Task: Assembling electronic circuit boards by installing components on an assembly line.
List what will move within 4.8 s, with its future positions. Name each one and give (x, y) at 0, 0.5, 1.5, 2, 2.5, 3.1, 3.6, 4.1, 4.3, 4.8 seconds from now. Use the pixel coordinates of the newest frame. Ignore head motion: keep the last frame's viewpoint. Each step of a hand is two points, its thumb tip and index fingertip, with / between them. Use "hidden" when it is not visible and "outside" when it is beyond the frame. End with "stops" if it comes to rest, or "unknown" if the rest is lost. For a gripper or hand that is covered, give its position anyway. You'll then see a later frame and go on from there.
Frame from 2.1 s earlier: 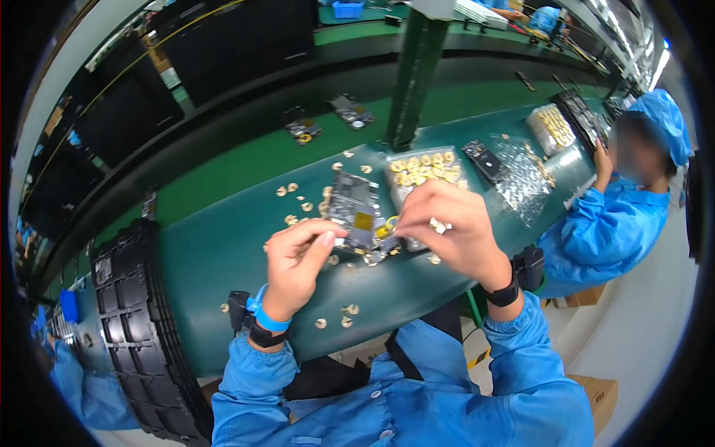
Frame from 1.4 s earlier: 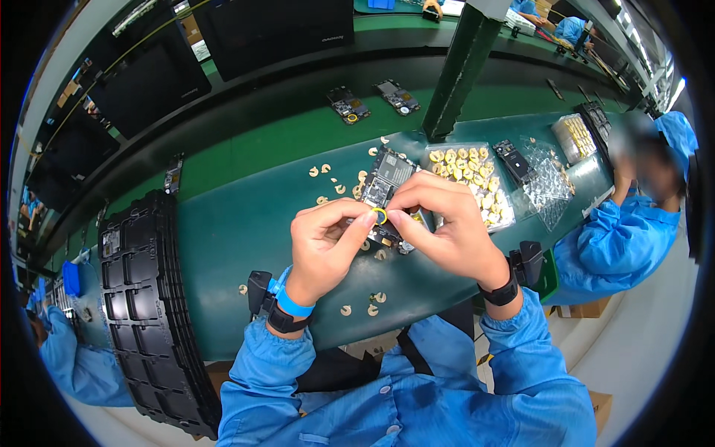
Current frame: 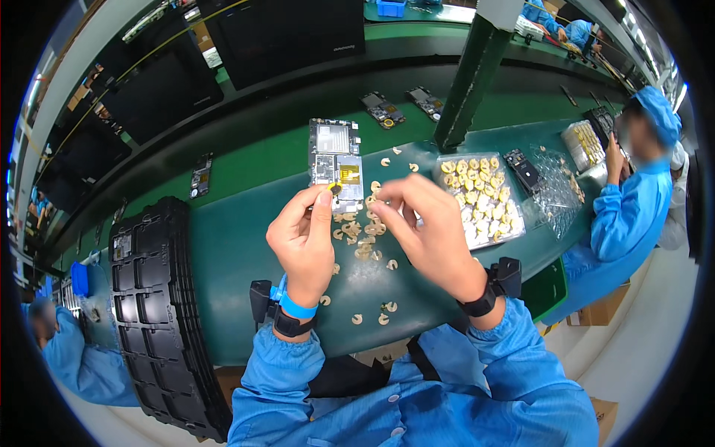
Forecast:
phone circuit board: (336, 165) (375, 181) (382, 169) (389, 166) (404, 168) (401, 167) (397, 168) (392, 166) (403, 165) (408, 171)
yellow-rimmed coin cell: (334, 189) (363, 201) (416, 185) (389, 210) (379, 213) (376, 212) (373, 211) (368, 209) (384, 206) (399, 219)
left hand: (328, 196)/(330, 187) (335, 206)/(349, 205) (356, 206)/(341, 170) (366, 211)/(368, 175) (373, 215)/(377, 182) (370, 213)/(376, 186) (375, 216)/(375, 184) (370, 215)/(370, 183) (368, 217)/(364, 191) (369, 209)/(363, 183)
right hand: (378, 216)/(385, 208) (372, 217)/(369, 200) (421, 190)/(418, 189) (404, 213)/(407, 209) (396, 209)/(403, 208) (394, 208)/(401, 208) (391, 213)/(400, 211) (386, 211)/(394, 209) (386, 217)/(392, 211) (388, 205)/(412, 182)

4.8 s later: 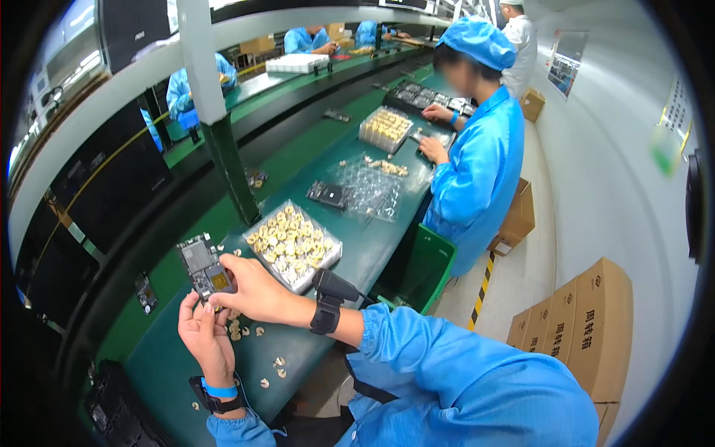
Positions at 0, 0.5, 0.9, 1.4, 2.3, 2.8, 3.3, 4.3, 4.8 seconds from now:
phone circuit board: (206, 268) (154, 301) (180, 250) (202, 224) stops
phone circuit board: (145, 293) (145, 293) (145, 293) (148, 291) (161, 308) (170, 312) (140, 323) (138, 314) (150, 314)
yellow-rimmed coin cell: (212, 304) (194, 282) (185, 271) (203, 238) (203, 238) (203, 238) (203, 238) (203, 238) hidden
left hand: (206, 307)/(194, 292) (172, 327)/(163, 317) (170, 320)/(170, 309) (177, 329)/(171, 320) (173, 326)/(175, 313) (193, 337)/(189, 317) (170, 337)/(183, 324) (186, 336)/(177, 327) (171, 339)/(170, 332)
right hand: (213, 297)/(221, 272) (178, 318)/(185, 317) (192, 250)/(197, 250) (169, 280)/(171, 255) (252, 259)/(253, 245) (263, 237)/(268, 237) (181, 329)/(166, 327) (180, 329)/(186, 330) (176, 330)/(179, 329)

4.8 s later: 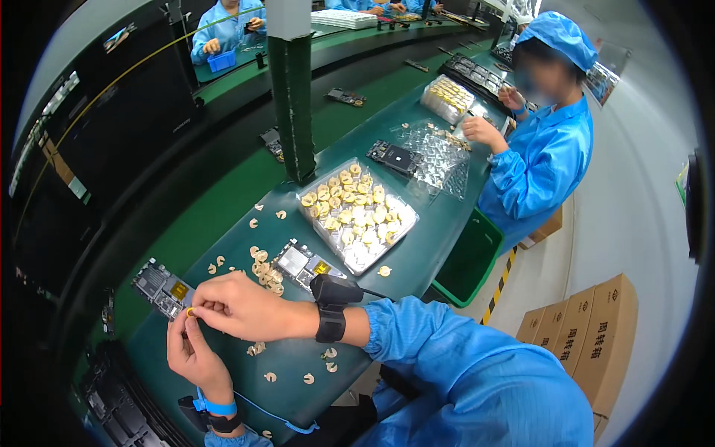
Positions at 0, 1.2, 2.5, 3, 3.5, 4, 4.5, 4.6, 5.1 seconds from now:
yellow-rimmed coin cell: (190, 311) (201, 310) (206, 309) (204, 311) (206, 312) (205, 315) (207, 309) stops
left hand: (190, 319)/(188, 309) (205, 316)/(198, 300) (206, 318)/(205, 305) (205, 317)/(204, 304) (209, 319)/(197, 301) stops
right hand: (200, 311)/(203, 309) (214, 318)/(213, 311) (217, 319)/(215, 312) (217, 319)/(217, 312) (220, 319)/(218, 316) (222, 321)/(218, 320) (218, 317)/(218, 314) stops

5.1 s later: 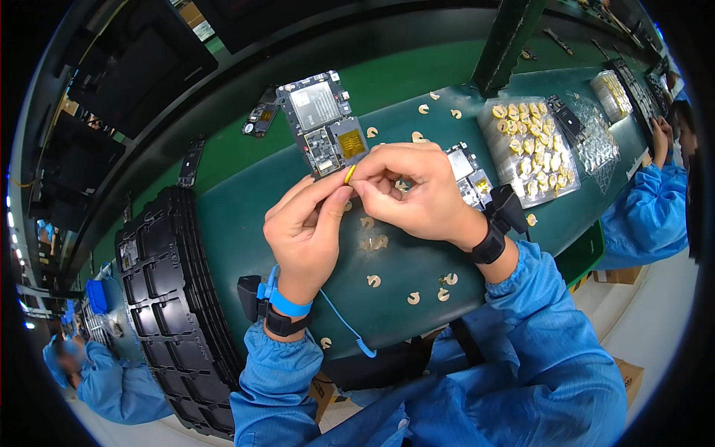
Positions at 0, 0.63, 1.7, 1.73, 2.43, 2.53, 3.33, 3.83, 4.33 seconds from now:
phone circuit board: (324, 123) (338, 133) (319, 135) (319, 136) (319, 138) (317, 136) (303, 143) (339, 150) (331, 148)
yellow-rimmed coin cell: (350, 174) (346, 186) (332, 176) (333, 177) (343, 181) (342, 180) (311, 169) (352, 173) (343, 179)
left hand: (346, 191)/(346, 166) (336, 188)/(348, 183) (319, 179)/(327, 175) (319, 178)/(327, 174) (331, 181)/(331, 174) (330, 182)/(332, 174) (296, 171)/(312, 166) (324, 179)/(346, 176) (326, 177)/(338, 172)
right hand: (363, 191)/(363, 183) (358, 194)/(356, 178) (362, 185)/(360, 171) (362, 185)/(360, 171) (359, 189)/(361, 181) (359, 190)/(360, 182) (371, 219)/(402, 211) (372, 170)/(368, 159) (363, 183)/(357, 169)

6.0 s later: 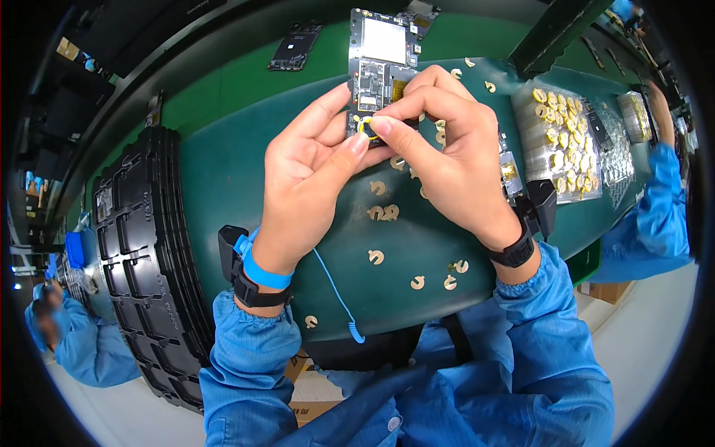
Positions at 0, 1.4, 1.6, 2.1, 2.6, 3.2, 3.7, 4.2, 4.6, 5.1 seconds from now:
phone circuit board: (383, 74) (367, 79) (458, 105) (542, 49) hidden hidden hidden hidden hidden hidden
phone circuit board: (294, 47) (294, 47) (294, 47) (294, 47) (294, 47) (342, 54) (384, 64) (348, 72) (345, 91) (367, 109)
yellow-rimmed coin cell: (369, 127) (350, 136) (442, 166) hidden hidden hidden hidden hidden hidden hidden
left hand: (361, 131)/(359, 79) (352, 130)/(353, 97) (398, 161)/(395, 107) (361, 141)/(373, 129) (357, 135)/(368, 131) (354, 128)/(363, 123) (369, 123)/(382, 102) (334, 117)/(334, 90) (324, 131)/(339, 120) (341, 146)/(352, 141)
right hand: (385, 126)/(388, 119) (396, 113)/(401, 88) (487, 142)/(482, 143) (540, 36)/(541, 41) (567, 58)/(564, 50) (372, 27)/(378, 19) (420, 63)/(399, 19) (578, 156)/(583, 148) (559, 162)/(568, 165) (494, 97)/(492, 93)

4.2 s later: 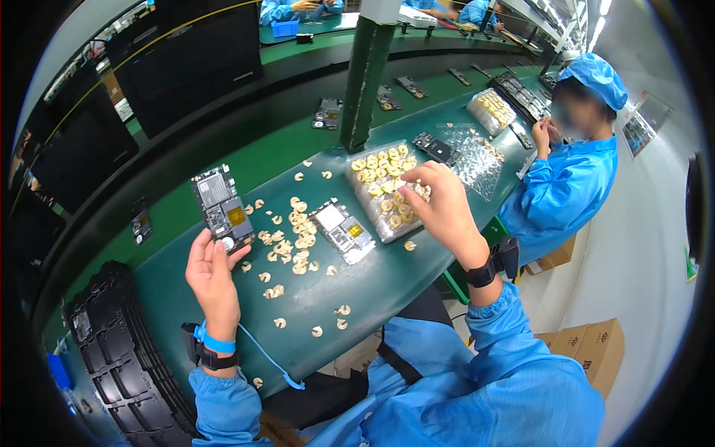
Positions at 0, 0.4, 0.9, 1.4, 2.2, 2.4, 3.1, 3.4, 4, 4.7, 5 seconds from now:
phone circuit board: (222, 208) (231, 217) (249, 225) (204, 215) (213, 213) (208, 215) (206, 215) (200, 217) (213, 225) (201, 218) (209, 211)
yellow-rimmed coin cell: hidden hidden (288, 199) (208, 251) (218, 248) (217, 252) (229, 246) (221, 245) (230, 239) (230, 242) (236, 238)
left hand: (222, 240)/(219, 221) (220, 250)/(228, 240) (232, 257)/(239, 252) (215, 260)/(217, 257) (215, 253)/(218, 253) (213, 258)/(215, 256) (226, 251)/(228, 244) (214, 248)/(221, 243) (224, 246)/(232, 241) (226, 252)/(230, 245) (222, 247)/(209, 217)
right hand: (400, 192)/(403, 183) (394, 202)/(403, 200) (300, 196)/(301, 192) (218, 249)/(222, 243) (231, 247)/(232, 242) (231, 250)/(228, 245) (240, 248)/(241, 243) (243, 245)/(248, 241) (241, 241)/(235, 231) (237, 243)/(234, 233) (242, 233)/(241, 231)

